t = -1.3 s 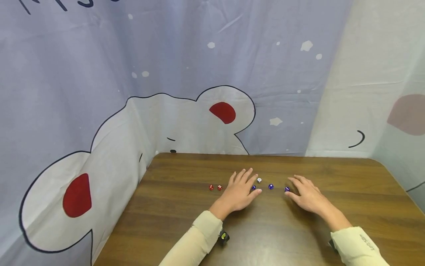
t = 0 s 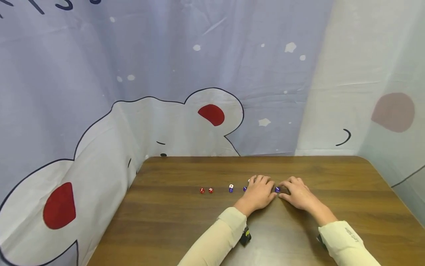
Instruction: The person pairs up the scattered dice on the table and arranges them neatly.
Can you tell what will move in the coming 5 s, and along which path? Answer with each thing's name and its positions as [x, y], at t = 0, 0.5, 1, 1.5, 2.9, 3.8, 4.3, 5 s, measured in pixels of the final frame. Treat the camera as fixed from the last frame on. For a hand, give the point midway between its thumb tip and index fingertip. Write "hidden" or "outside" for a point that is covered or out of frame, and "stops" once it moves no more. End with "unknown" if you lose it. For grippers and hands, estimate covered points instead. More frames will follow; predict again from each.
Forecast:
blue die: [278, 190] [277, 190] [277, 191] [274, 196] [258, 207] [248, 214] [245, 219] [242, 224]
left hand: [272, 187] [272, 188] [273, 190] [271, 194] [255, 204] [245, 210] [241, 216] [238, 222]
right hand: [275, 190] [274, 189] [275, 192] [272, 196] [257, 206] [246, 212] [243, 217] [239, 223]

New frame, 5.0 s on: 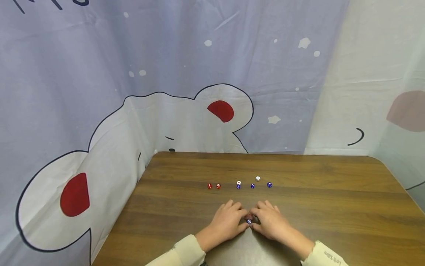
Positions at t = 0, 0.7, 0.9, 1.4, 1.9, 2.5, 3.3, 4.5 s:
blue die: [249, 221] [245, 228] [244, 230] [242, 237] [242, 242] stops
left hand: [246, 219] [242, 225] [241, 227] [240, 234] [240, 240] stops
right hand: [247, 220] [243, 227] [242, 230] [241, 237] [240, 242] [245, 233] [264, 186] [266, 184]

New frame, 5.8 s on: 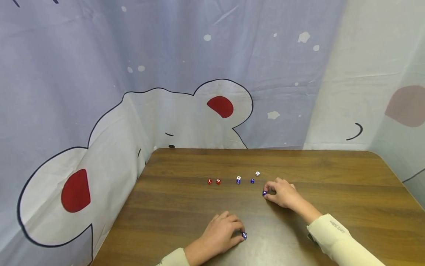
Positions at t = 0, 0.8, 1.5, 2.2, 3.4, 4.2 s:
blue die: [264, 193] [262, 202] [263, 210] [262, 218] [258, 232] [256, 236]
right hand: [262, 194] [260, 203] [261, 210] [260, 217] [256, 231] [253, 235]

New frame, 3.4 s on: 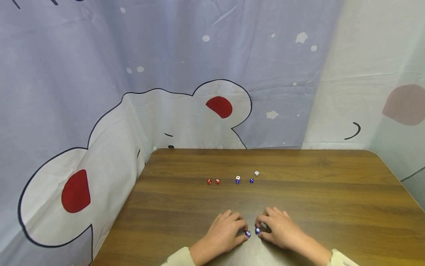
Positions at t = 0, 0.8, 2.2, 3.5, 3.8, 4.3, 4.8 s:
left hand: [245, 233] [247, 233] [247, 233] [234, 182] stops

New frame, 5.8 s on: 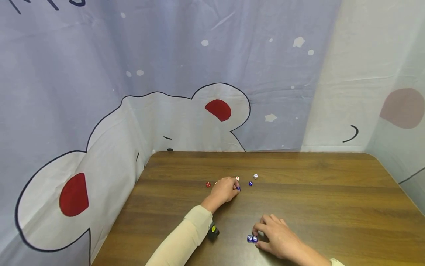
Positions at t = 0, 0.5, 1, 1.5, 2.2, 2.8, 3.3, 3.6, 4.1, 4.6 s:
blue die: [238, 188] [240, 194] [241, 201] [242, 207] [243, 214] [245, 218] [246, 221] [247, 223] stops
left hand: [236, 189] [237, 194] [239, 201] [240, 208] [241, 215] [242, 219] [243, 221] [244, 222] stops

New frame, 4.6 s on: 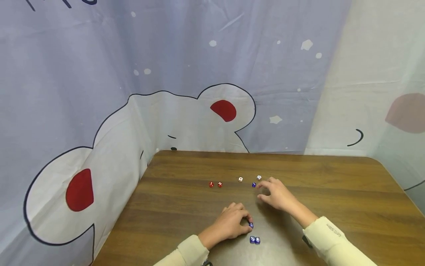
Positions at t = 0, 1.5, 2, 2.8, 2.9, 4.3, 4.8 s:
blue die: [254, 185] [254, 184] [254, 185] [257, 192] [258, 193] [259, 207] [259, 212]
right hand: [255, 191] [252, 184] [253, 185] [255, 192] [256, 193] [257, 207] [258, 212]

